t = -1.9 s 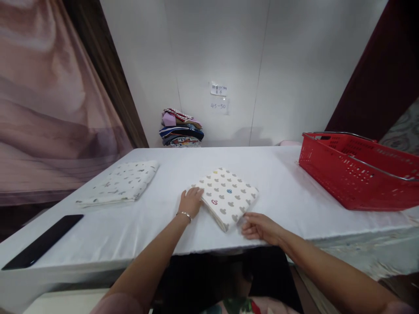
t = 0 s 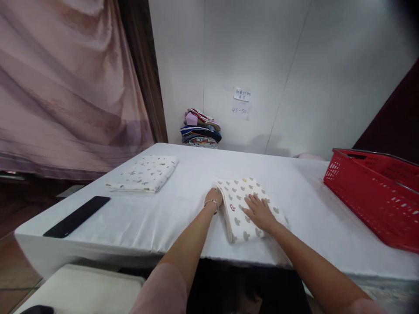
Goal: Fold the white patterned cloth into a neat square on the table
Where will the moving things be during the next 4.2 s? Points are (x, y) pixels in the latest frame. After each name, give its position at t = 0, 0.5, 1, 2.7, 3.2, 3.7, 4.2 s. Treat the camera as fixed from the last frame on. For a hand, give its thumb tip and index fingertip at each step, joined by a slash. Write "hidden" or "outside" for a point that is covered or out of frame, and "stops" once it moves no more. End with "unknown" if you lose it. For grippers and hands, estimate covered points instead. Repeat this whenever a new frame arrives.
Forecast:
left hand: (222, 194)/(217, 189) (219, 193)/(218, 190) (221, 193)/(218, 189) (226, 199)/(217, 193) (229, 201)/(218, 197) (223, 198)/(210, 195) (224, 200)/(212, 199)

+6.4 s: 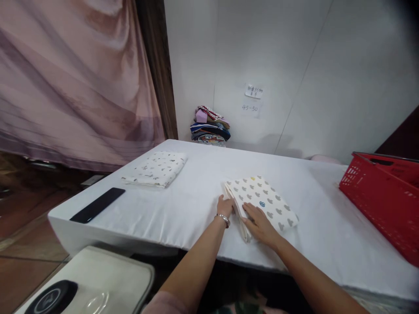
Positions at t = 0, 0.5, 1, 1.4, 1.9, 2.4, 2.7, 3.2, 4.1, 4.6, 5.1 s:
folded white cloth with bear pattern: (259, 203) (260, 201) (257, 200) (256, 204) (254, 203) (250, 204) (253, 204) (262, 200) (261, 198) (258, 195) (256, 188)
right hand: (243, 220)/(241, 206) (240, 226)/(238, 210) (240, 241)/(237, 221) (266, 214)/(266, 204) (281, 207)/(284, 201) (273, 215)/(276, 201) (271, 209)/(276, 198) (267, 197)/(265, 188) (280, 211)/(282, 201) (283, 191)/(286, 184) (252, 209)/(249, 198)

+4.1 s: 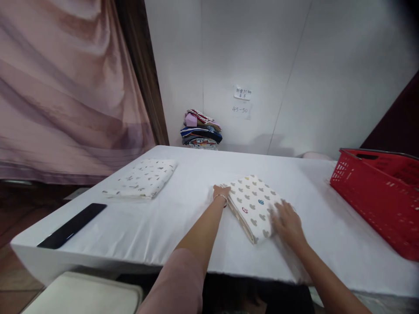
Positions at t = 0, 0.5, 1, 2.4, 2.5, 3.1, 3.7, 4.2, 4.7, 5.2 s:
folded white cloth with bear pattern: (254, 202) (251, 199) (249, 192) stops
left hand: (230, 188)/(215, 186) (223, 190)/(213, 183) (223, 192)/(215, 187) (223, 202)/(228, 199) (223, 202)/(228, 200) (223, 200)/(226, 202) (230, 204)/(233, 204) (229, 207)/(234, 205) (232, 196)/(233, 199) (228, 193)/(226, 186)
right hand: (273, 215)/(275, 204) (276, 193)/(279, 185) (245, 215)/(242, 203) (242, 209)/(238, 209) (242, 208)/(238, 209) (241, 208)/(239, 210) (240, 210)/(233, 206) (252, 220)/(247, 208) (232, 218)/(232, 198) (250, 229)/(246, 210)

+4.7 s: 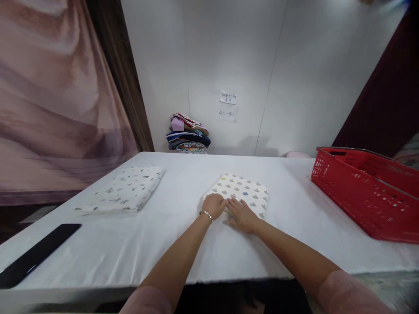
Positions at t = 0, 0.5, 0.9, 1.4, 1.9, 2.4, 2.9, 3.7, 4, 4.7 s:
left hand: (225, 200)/(226, 203) (221, 198)/(218, 190) (221, 198)/(218, 190) (221, 197)/(218, 190) (228, 210)/(221, 201) (224, 213)/(221, 201) (226, 213)/(229, 209) (227, 212)/(230, 210) (226, 214)/(229, 210) (224, 216)/(228, 209)
right hand: (226, 223)/(225, 202) (244, 232)/(239, 213) (248, 192)/(251, 185) (256, 200)/(261, 193) (264, 204)/(261, 194) (259, 218)/(253, 213) (248, 217)/(242, 211) (240, 214)/(236, 211) (240, 216)/(235, 212) (240, 218)/(234, 212)

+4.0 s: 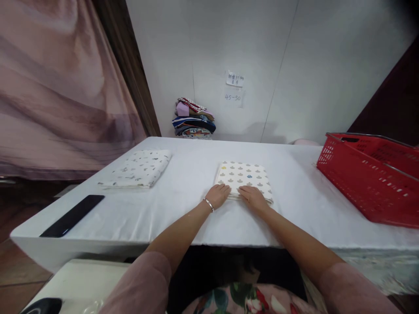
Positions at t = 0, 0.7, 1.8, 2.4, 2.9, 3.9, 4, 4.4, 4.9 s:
left hand: (228, 193)/(231, 190) (226, 195)/(230, 189) (219, 192)/(228, 188) (212, 192)/(219, 186) (232, 195)/(231, 185) (227, 188)/(222, 187) (225, 181)/(221, 184) (222, 179)/(220, 183) (222, 168)/(218, 173)
right hand: (241, 195)/(236, 191) (240, 197)/(235, 191) (241, 195)/(234, 191) (245, 197)/(234, 191) (246, 198)/(238, 192) (267, 188)/(266, 180) (261, 184)/(260, 176) (234, 187)/(234, 180) (234, 188)/(233, 181)

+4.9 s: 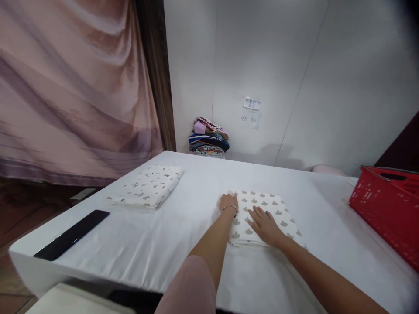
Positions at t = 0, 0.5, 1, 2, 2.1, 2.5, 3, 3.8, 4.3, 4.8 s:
left hand: (235, 194)/(230, 198) (233, 192)/(230, 197) (233, 190)/(230, 195) (235, 203)/(230, 205) (236, 204)/(230, 204) (240, 217)/(240, 211) (249, 241)/(251, 232) (250, 240)/(252, 236) (247, 234)/(250, 234) (245, 238)/(249, 237)
right hand: (250, 222)/(248, 211) (261, 208)/(262, 200) (264, 206)/(265, 198) unknown

